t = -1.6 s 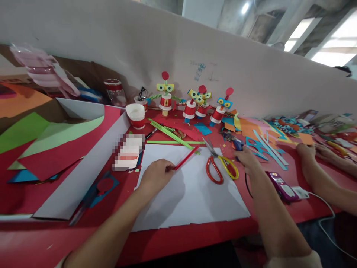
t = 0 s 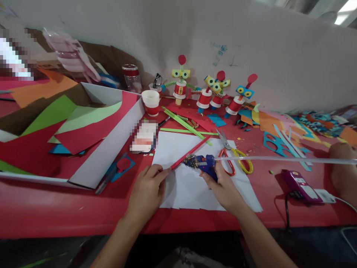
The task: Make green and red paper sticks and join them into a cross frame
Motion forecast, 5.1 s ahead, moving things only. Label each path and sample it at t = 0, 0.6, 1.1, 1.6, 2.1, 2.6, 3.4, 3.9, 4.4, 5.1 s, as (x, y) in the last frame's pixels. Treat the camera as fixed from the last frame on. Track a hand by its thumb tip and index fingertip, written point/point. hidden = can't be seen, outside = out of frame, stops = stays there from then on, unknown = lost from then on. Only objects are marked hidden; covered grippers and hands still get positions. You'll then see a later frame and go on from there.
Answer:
red paper strip: (187, 155) (188, 155) (189, 155) (190, 155) (207, 135) (216, 127) (197, 133) (192, 139) (214, 118) (157, 127)
blue hot glue gun: (205, 164) (218, 150) (225, 143) (237, 138) (242, 141) (248, 143) stops
left hand: (161, 178)/(171, 171) (163, 177)/(172, 169) (163, 177)/(170, 170) (160, 179)/(167, 172) (171, 152)/(175, 151) (182, 142)/(186, 144) (176, 134)/(181, 126) (189, 139)/(193, 143) (164, 121)/(165, 120) (177, 123)/(174, 124)
right hand: (202, 173)/(204, 167) (214, 158)/(217, 156) (222, 151)/(224, 148) (234, 143)/(236, 142) (234, 144)/(237, 144) (199, 134)/(200, 136) (231, 124)/(234, 127) (207, 133)/(208, 133) (240, 122)/(241, 129) (233, 124)/(231, 129)

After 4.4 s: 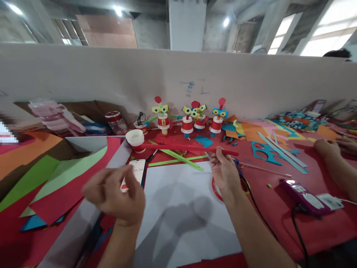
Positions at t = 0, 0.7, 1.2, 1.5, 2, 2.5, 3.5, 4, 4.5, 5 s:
red paper strip: (192, 148) (137, 174) (165, 169) (169, 164) (157, 167) (167, 184) (166, 202) (165, 198) stops
blue hot glue gun: (237, 164) (237, 164) (237, 164) (237, 164) (237, 164) (237, 164) (229, 163) (228, 154) (197, 186) (196, 185)
left hand: (142, 167)/(145, 163) (156, 164)/(155, 164) (171, 168)/(169, 170) (160, 164)/(156, 169) (167, 167)/(164, 170) (172, 175)/(171, 177) (165, 212)/(164, 202) (164, 209)/(165, 202) (164, 205)/(164, 202) (164, 205)/(165, 202)
right hand: (215, 149)/(220, 154) (210, 151)/(211, 155) (185, 167)/(189, 168) (188, 165)/(193, 168) (202, 154)/(207, 157) (197, 156)/(196, 164) (228, 168)/(237, 171) (221, 171)/(225, 165) (196, 195)/(199, 194) (197, 191)/(199, 192)

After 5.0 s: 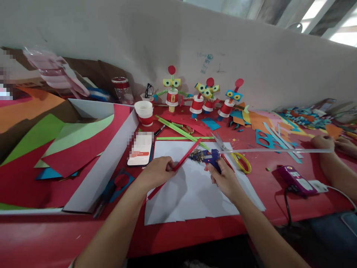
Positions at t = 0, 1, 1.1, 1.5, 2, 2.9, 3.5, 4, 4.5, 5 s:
red paper strip: (176, 168) (176, 168) (175, 169) (174, 168) (186, 148) (174, 138) (180, 139) (197, 159) (135, 132) (173, 157)
blue hot glue gun: (209, 158) (207, 154) (210, 150) (234, 142) (239, 144) (239, 145) (240, 138) stops
left hand: (174, 173)/(174, 171) (173, 174)/(173, 171) (174, 174)/(173, 171) (170, 171)/(172, 172) (180, 156)/(180, 159) (171, 147)/(169, 148) (172, 145)/(175, 145) (190, 141)/(191, 146) (130, 123)/(130, 131) (176, 135)/(171, 136)
right hand: (207, 164)/(208, 166) (205, 161)/(205, 162) (208, 159)/(209, 160) (235, 143)/(237, 151) (178, 150)/(182, 157) (241, 148)/(241, 149) (218, 140)/(213, 143) (186, 149)/(185, 157) (193, 150)/(192, 157) (205, 144)/(202, 145)

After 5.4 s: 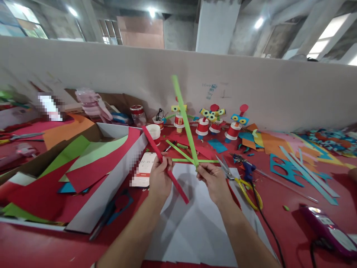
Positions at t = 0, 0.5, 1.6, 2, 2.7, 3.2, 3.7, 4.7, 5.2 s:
red paper strip: (165, 165) (143, 151) (128, 159) (120, 162) (130, 157) (136, 163) (138, 161) (139, 164) (133, 165)
green paper strip: (186, 124) (180, 120) (198, 124) (197, 125) (197, 129) (197, 124) (193, 127) (204, 180) (200, 231)
left hand: (168, 154)/(167, 156) (169, 154)/(170, 152) (190, 168)/(187, 166) (188, 167)/(186, 165) (189, 169)/(186, 168) (189, 170)/(187, 169) (191, 170)/(188, 170) (189, 174)/(186, 172) (189, 173)/(186, 171)
right hand: (198, 165)/(195, 168) (188, 171)/(187, 171) (191, 169)/(190, 168) (191, 171)/(191, 168) (190, 172)/(189, 168) (191, 172)/(189, 170) (191, 172)/(191, 170) stops

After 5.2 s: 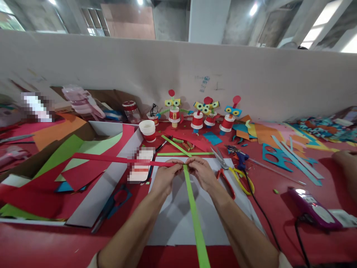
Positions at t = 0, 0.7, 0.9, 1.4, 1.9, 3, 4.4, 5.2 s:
red paper strip: (128, 161) (123, 170) (135, 162) (138, 159) (134, 156) (131, 163) (121, 178) (248, 174)
green paper strip: (195, 216) (187, 210) (187, 206) (185, 204) (184, 205) (184, 201) (195, 207) (184, 213)
left hand: (184, 164)/(182, 164) (186, 162)/(183, 160) (188, 162)/(187, 166) (188, 164)/(188, 169) (187, 164)/(185, 170) (184, 160)/(183, 167) (185, 163)/(183, 162) (185, 161)/(182, 162)
right hand: (187, 164)/(187, 164) (186, 163)/(188, 157) (187, 163)/(189, 157) (187, 165)/(187, 162) (188, 165)/(187, 170) (181, 159)/(177, 164) (186, 161)/(187, 164) (182, 167)/(179, 166)

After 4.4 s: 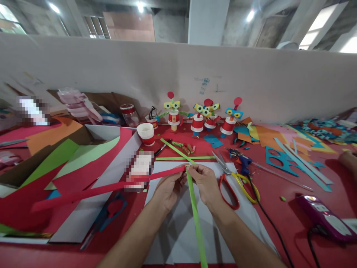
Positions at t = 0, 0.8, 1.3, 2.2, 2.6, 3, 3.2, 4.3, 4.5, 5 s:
red paper strip: (114, 187) (254, 181) (224, 147) (145, 158) (139, 164) (144, 167) (139, 168) (132, 170) (136, 171) (135, 168)
green paper strip: (196, 220) (184, 226) (208, 223) (195, 127) (187, 128) (190, 127) (191, 122) (180, 131) (181, 135) (185, 126)
right hand: (186, 167)/(187, 170) (181, 173)/(179, 172) (185, 173)/(186, 177) (188, 169)/(187, 173) (187, 166)/(187, 170) (186, 168)/(187, 171) (186, 167)/(187, 170) (185, 167)/(186, 175) (185, 168)/(186, 174) (184, 170)/(188, 168)

